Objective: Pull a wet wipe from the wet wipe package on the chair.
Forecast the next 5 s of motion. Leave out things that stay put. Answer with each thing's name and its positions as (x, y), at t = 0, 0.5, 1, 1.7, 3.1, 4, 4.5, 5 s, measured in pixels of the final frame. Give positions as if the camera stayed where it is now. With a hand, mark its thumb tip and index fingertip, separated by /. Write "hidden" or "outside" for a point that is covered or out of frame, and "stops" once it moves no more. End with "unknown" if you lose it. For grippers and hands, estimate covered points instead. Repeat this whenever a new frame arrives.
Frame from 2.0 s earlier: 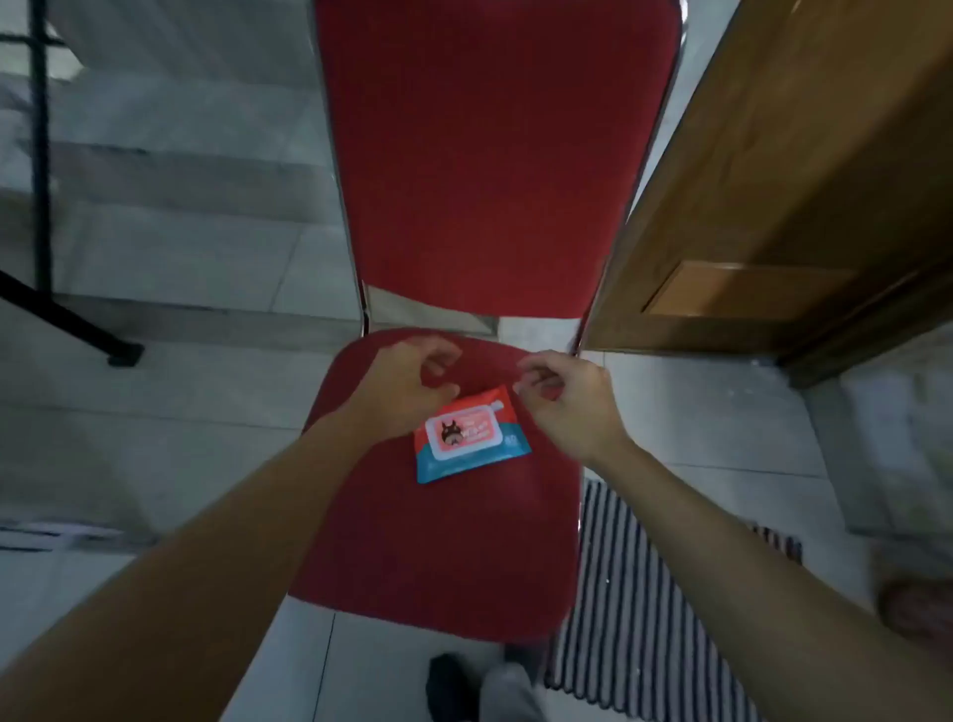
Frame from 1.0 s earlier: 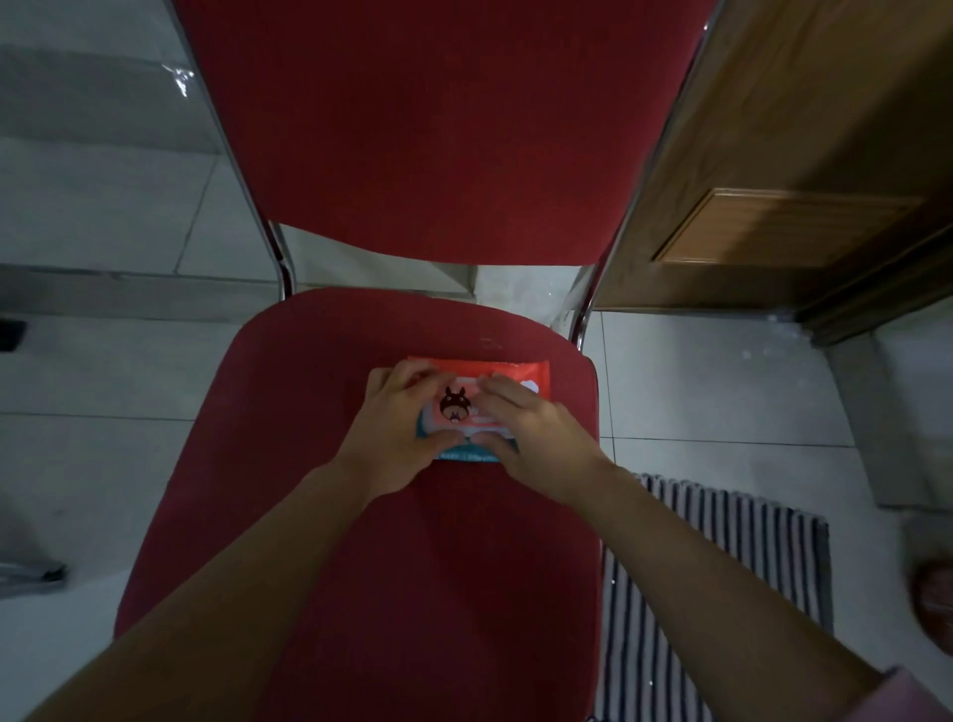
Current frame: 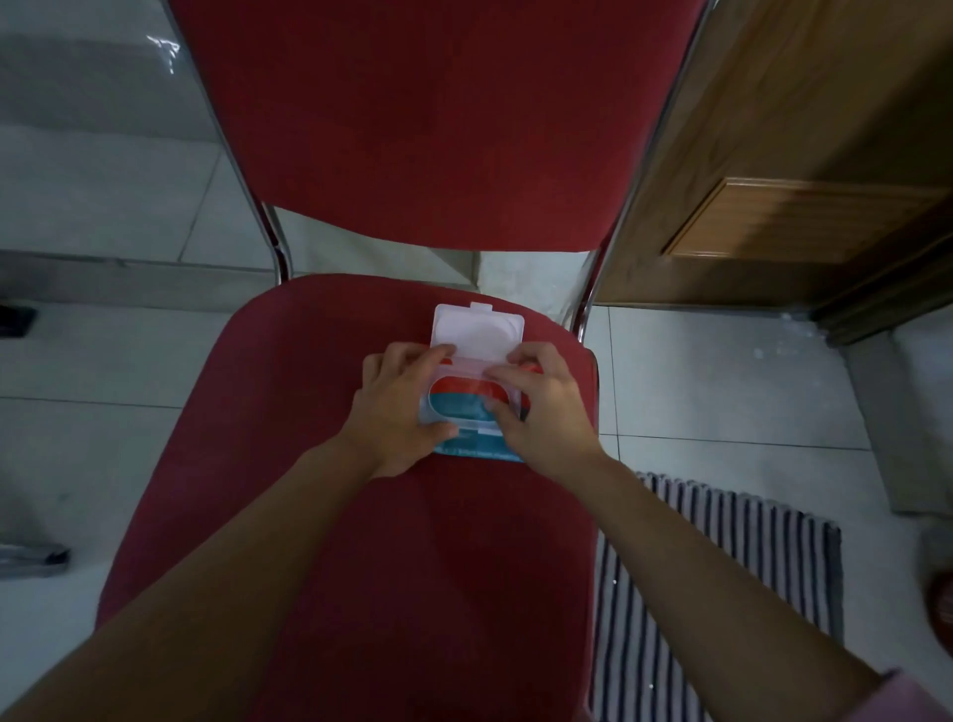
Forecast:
red and teal wet wipe package: (476, 405) (469, 404) (459, 402) (452, 405) (474, 409) (477, 408) (533, 399) hidden
white wet wipe: hidden hidden hidden hidden (536, 356) (528, 423) (717, 267) hidden
left hand: (455, 423)/(453, 337) (452, 425)/(445, 360) (433, 381)/(433, 374) (431, 378)/(434, 373) (458, 403)/(459, 380) (454, 402)/(417, 330) (654, 269)/(665, 277) unknown
right hand: (494, 399)/(490, 374) (488, 398)/(483, 397) (473, 395)/(469, 392) (460, 391)/(460, 386) (533, 366)/(514, 341) (549, 422)/(507, 405) (724, 287)/(693, 251) unknown

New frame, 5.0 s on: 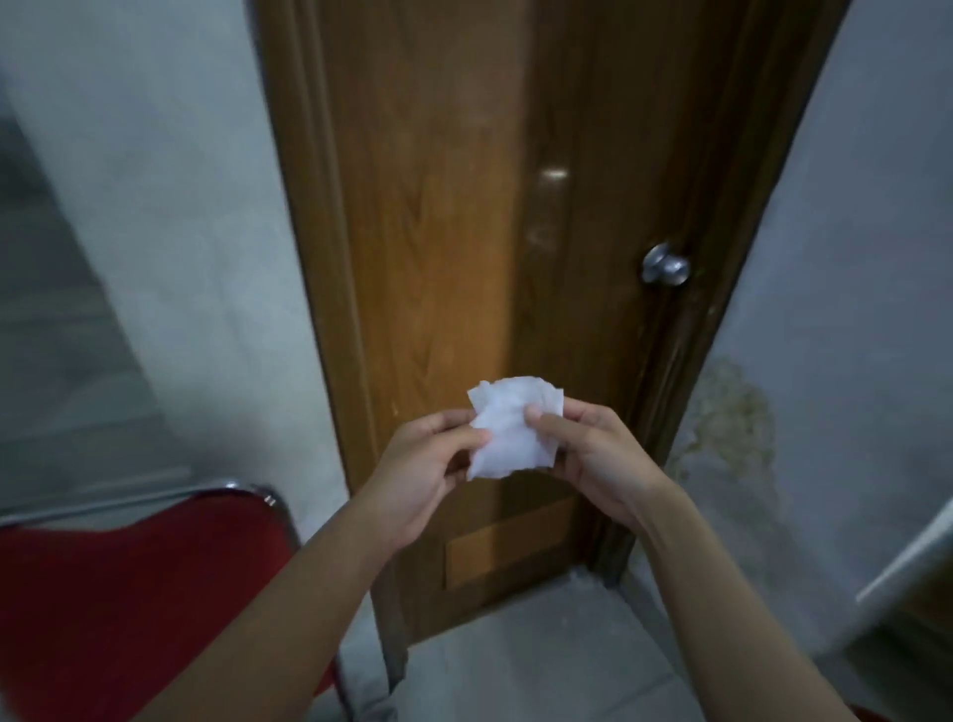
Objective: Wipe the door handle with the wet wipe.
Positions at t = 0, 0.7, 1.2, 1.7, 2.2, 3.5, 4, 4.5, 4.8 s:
white wet wipe: (514, 426) (733, 301) (706, 222) (693, 244) (685, 259) stops
left hand: (488, 429)/(494, 416) (733, 278)/(739, 278) (700, 187)/(721, 206) (691, 264)/(675, 235) (684, 263)/(681, 240) (685, 265)/(681, 243) (684, 264)/(683, 244) (679, 272)/(669, 231) (672, 270)/(670, 233)
right hand: (526, 412)/(509, 407) (739, 285)/(747, 292) (694, 230)/(702, 200) (704, 245)/(689, 232) (697, 262)/(688, 244) (689, 264)/(683, 251) stops

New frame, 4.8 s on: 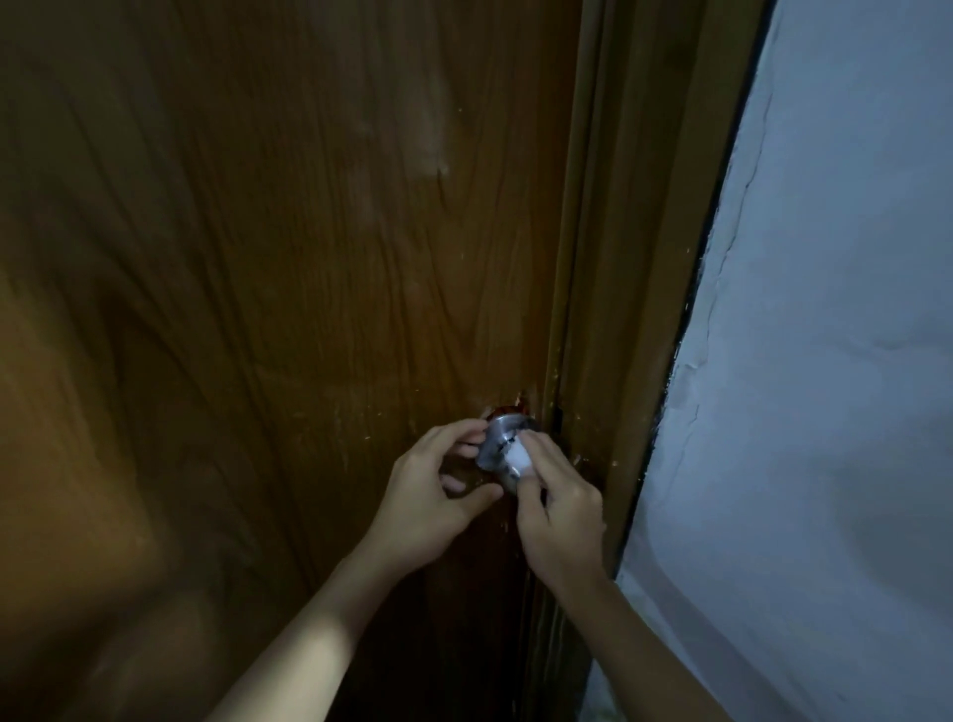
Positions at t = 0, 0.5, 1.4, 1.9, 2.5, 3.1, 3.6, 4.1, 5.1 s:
white wet wipe: (518, 459) (531, 456) (512, 452) (528, 466) (505, 524) (473, 524) (502, 491) (523, 459) (544, 468)
left hand: (500, 484)/(495, 412) (447, 473)/(451, 396) (425, 487)/(449, 399) (416, 496)/(447, 403) (473, 510)/(461, 461) (463, 519)/(458, 512) (492, 476)/(517, 468) (525, 484)/(523, 430) (515, 506)/(531, 464)
right hand: (526, 464)/(523, 427) (539, 480)/(539, 427) (512, 469)/(519, 434) (513, 478)/(524, 434) (485, 531)/(472, 491) (543, 478)/(533, 423) (534, 474)/(519, 430) (534, 476)/(519, 434) (541, 472)/(525, 439)

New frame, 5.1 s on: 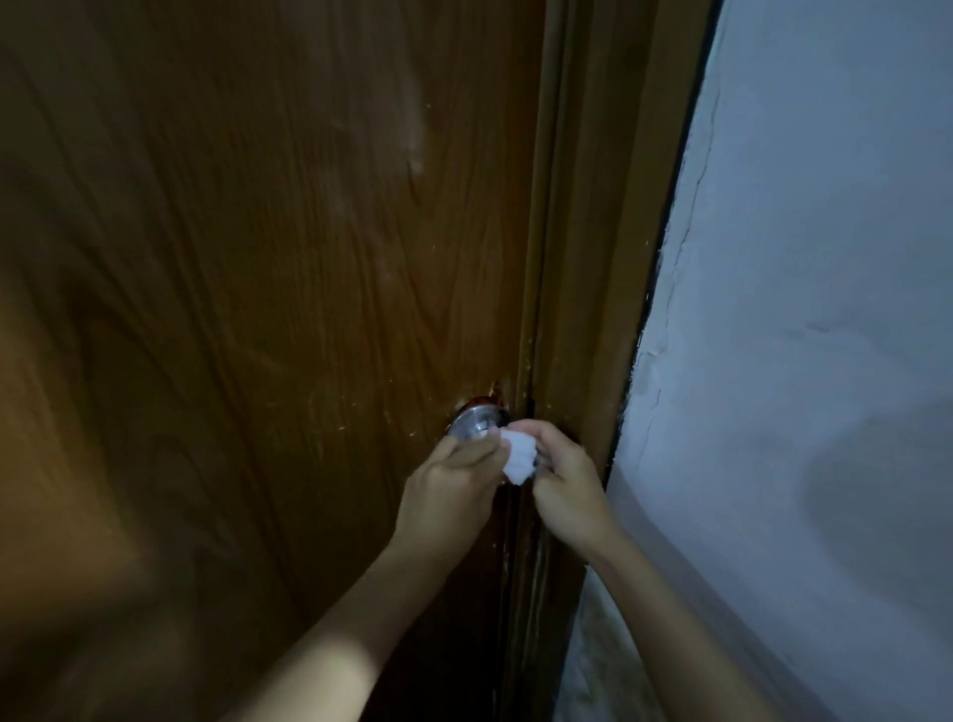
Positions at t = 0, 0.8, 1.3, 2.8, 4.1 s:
white wet wipe: (517, 456) (499, 514) (507, 433) (508, 423) (505, 405)
left hand: (489, 493)/(504, 452) (499, 505)/(510, 494) (465, 505)/(477, 490) (475, 461)/(462, 399) (482, 468)/(465, 399)
right hand: (513, 459)/(498, 427) (496, 498)/(497, 488) (518, 453)/(505, 431) (468, 450)/(493, 410) (476, 436)/(500, 388)

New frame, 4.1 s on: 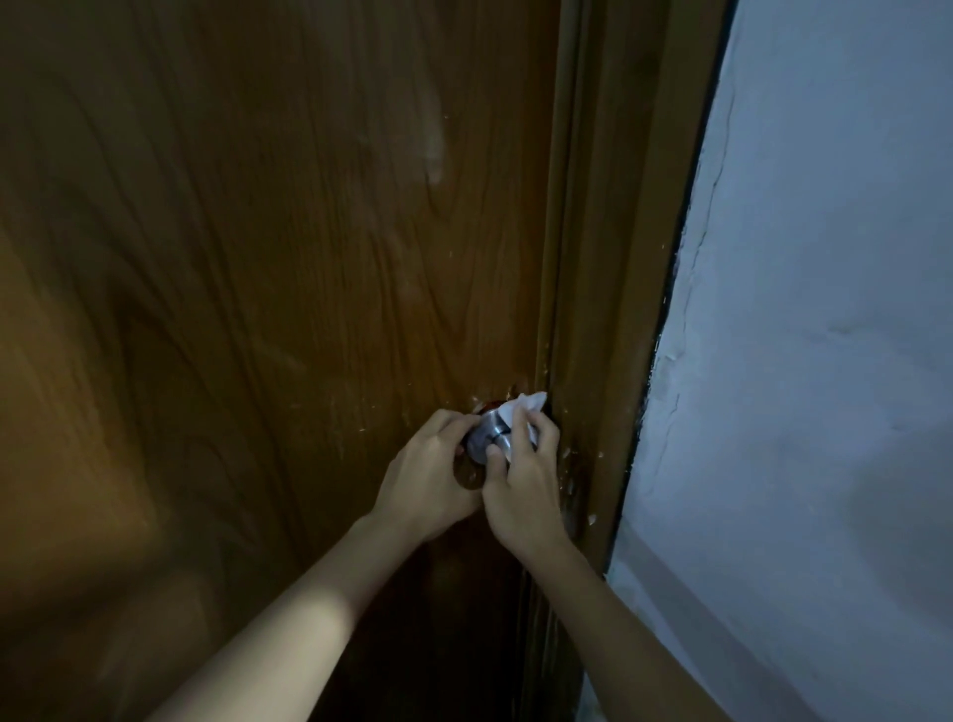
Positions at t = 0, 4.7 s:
white wet wipe: (521, 409) (461, 458)
left hand: (499, 472)/(481, 403) (444, 510)/(488, 456)
right hand: (493, 440)/(517, 392) (488, 469)/(502, 433)

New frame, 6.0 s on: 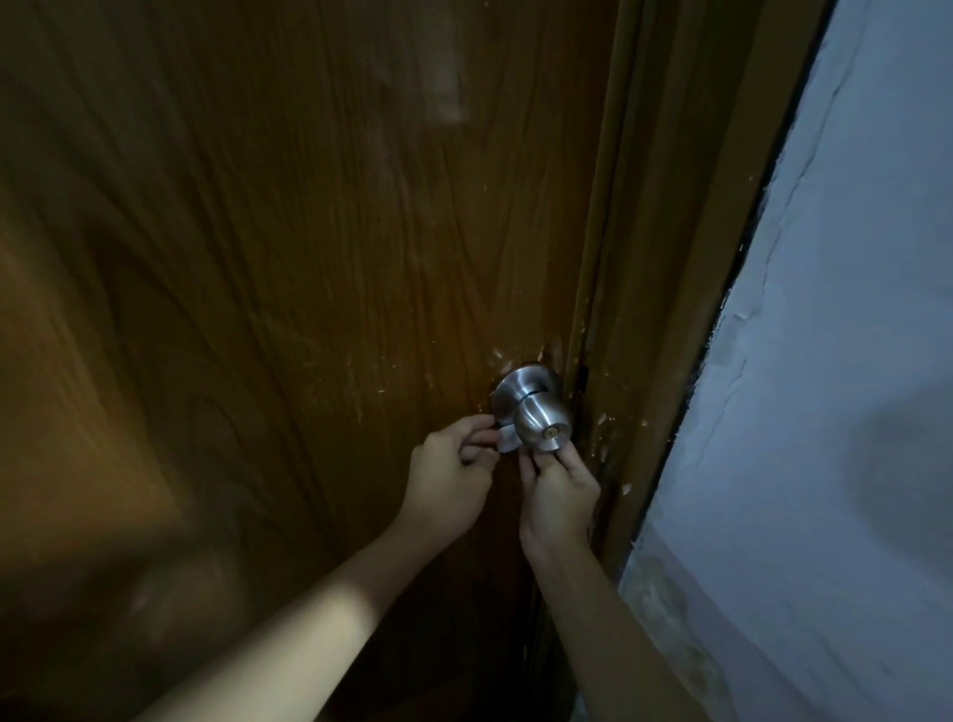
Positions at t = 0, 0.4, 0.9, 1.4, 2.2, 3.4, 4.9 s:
white wet wipe: (509, 439) (497, 428) (534, 455) (559, 438) (559, 389) (542, 437) (545, 428)
left hand: (490, 442)/(492, 403) (493, 429)/(493, 403) (506, 444)/(509, 449) (512, 418)/(531, 436) (513, 355)/(530, 384) (505, 440)/(507, 433) (484, 439)/(491, 438)
right hand: (526, 442)/(538, 413) (509, 443)/(515, 420) (570, 447)/(566, 437) (595, 395)/(589, 381) (600, 377)/(596, 358) (552, 479)/(538, 442) (564, 427)/(544, 419)

